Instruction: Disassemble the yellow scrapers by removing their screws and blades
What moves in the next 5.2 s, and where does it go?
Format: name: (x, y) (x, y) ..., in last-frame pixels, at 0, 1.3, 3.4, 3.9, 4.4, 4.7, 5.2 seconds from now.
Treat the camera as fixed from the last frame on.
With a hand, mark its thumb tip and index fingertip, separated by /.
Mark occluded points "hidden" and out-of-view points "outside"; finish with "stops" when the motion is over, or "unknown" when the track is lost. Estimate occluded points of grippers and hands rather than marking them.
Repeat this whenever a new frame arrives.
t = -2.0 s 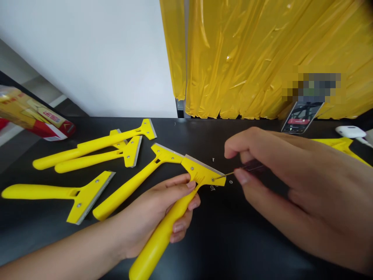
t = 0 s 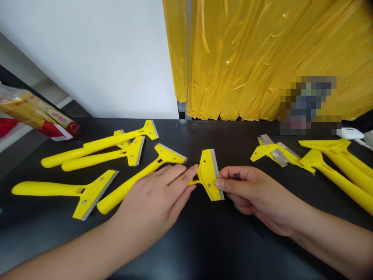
yellow scraper: (192, 183) (185, 180) (349, 190) (349, 190) (349, 190) (349, 190) hidden
yellow scraper: (140, 177) (140, 177) hidden (177, 205) (175, 207) (175, 206) (175, 210)
small red-handled screwdriver: hidden hidden hidden hidden (254, 180) (252, 183) (241, 174)
yellow clamp plate with blade: (212, 175) hidden (263, 145) stops
yellow clamp plate with blade: (171, 154) (171, 154) hidden (212, 164) (205, 165) (206, 165) (205, 168)
left hand: (192, 188)/(199, 167) (177, 191)/(207, 177) unknown

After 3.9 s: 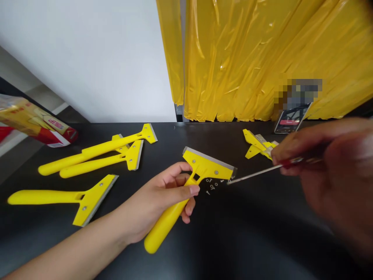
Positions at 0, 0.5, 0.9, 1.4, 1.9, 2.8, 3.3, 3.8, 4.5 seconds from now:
small red-handled screwdriver: hidden (249, 177) (248, 180) (238, 172) (227, 164) (223, 164) (226, 163) (231, 163) (224, 162)
yellow clamp plate with blade: (210, 164) (204, 166) (204, 166) (204, 168) (202, 166) (201, 165) (200, 165) (201, 165) (203, 169)
left hand: (203, 188)/(199, 177) (200, 181)/(198, 188) (199, 181)/(199, 189) (199, 182)/(198, 194) (196, 178)/(196, 188) (197, 178)/(198, 186) (197, 177)/(197, 186) (197, 176)/(197, 187) (199, 181)/(197, 192)

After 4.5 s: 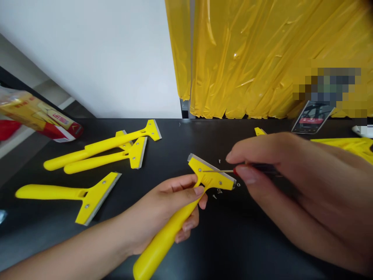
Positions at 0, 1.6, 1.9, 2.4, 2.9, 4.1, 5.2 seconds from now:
yellow scraper: (181, 218) (193, 225) (195, 225) (193, 223) (193, 227) hidden (205, 191)
small red-handled screwdriver: (240, 170) (242, 173) (244, 169) (247, 168) (247, 169) (272, 142) (250, 157)
yellow clamp plate with blade: (212, 173) (225, 180) (224, 179) (226, 181) (225, 181) (219, 170) (223, 178)
left hand: (207, 187)/(203, 199) (213, 200)/(212, 209) (211, 198)/(215, 200) (213, 201)/(218, 200) (211, 200)/(216, 201) (205, 195)/(209, 199) (193, 194)/(205, 173)
right hand: (246, 172)/(235, 174) (248, 178)/(217, 156) (249, 168)/(230, 150) (251, 168)/(234, 149) (249, 167)/(234, 146) (274, 140)/(275, 137) (221, 183)/(231, 188)

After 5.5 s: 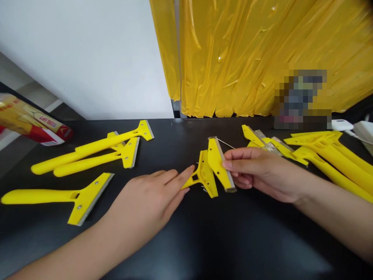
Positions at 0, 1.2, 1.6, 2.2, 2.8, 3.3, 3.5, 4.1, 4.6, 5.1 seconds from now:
yellow scraper: (188, 183) (332, 199) (325, 184) (314, 155) (314, 155) (314, 155) (314, 155) hidden hidden hidden
yellow scraper: (97, 161) (97, 161) (97, 161) (103, 160) (157, 213) (180, 215) (179, 214) (181, 219) (182, 215) (180, 207)
small red-handled screwdriver: (228, 145) (228, 145) (228, 145) (240, 151) hidden hidden hidden hidden (247, 161) hidden
yellow clamp plate with blade: (221, 164) (238, 137) stops
yellow clamp plate with blade: (131, 152) (131, 152) (131, 152) (130, 152) (182, 150) (206, 169) (206, 170) (207, 168) (207, 172) (202, 165)
left hand: (184, 189)/(194, 171) (192, 198)/(196, 162) (147, 163)/(141, 149) (116, 149)/(118, 151) (175, 167)/(174, 180) (204, 187)/(201, 199) (203, 185)/(201, 198) (207, 183)/(209, 183) (199, 186)/(196, 210) (196, 182)/(197, 207)
right hand: (221, 164)/(225, 169) (327, 216)/(326, 186) (304, 189)/(313, 163) (244, 152)/(248, 154) (311, 136)/(295, 135) (265, 182)/(262, 180) (259, 194)/(257, 186) (249, 170)/(260, 164) (241, 172)/(243, 176) (230, 160)/(267, 177)

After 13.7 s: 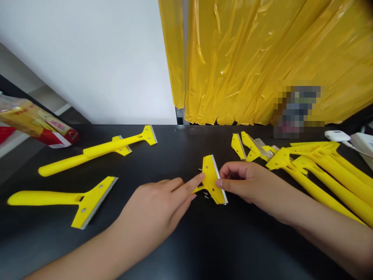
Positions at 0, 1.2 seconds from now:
yellow clamp plate with blade: (215, 180) (245, 144)
right hand: (211, 186)/(221, 187) (249, 153)/(240, 156)

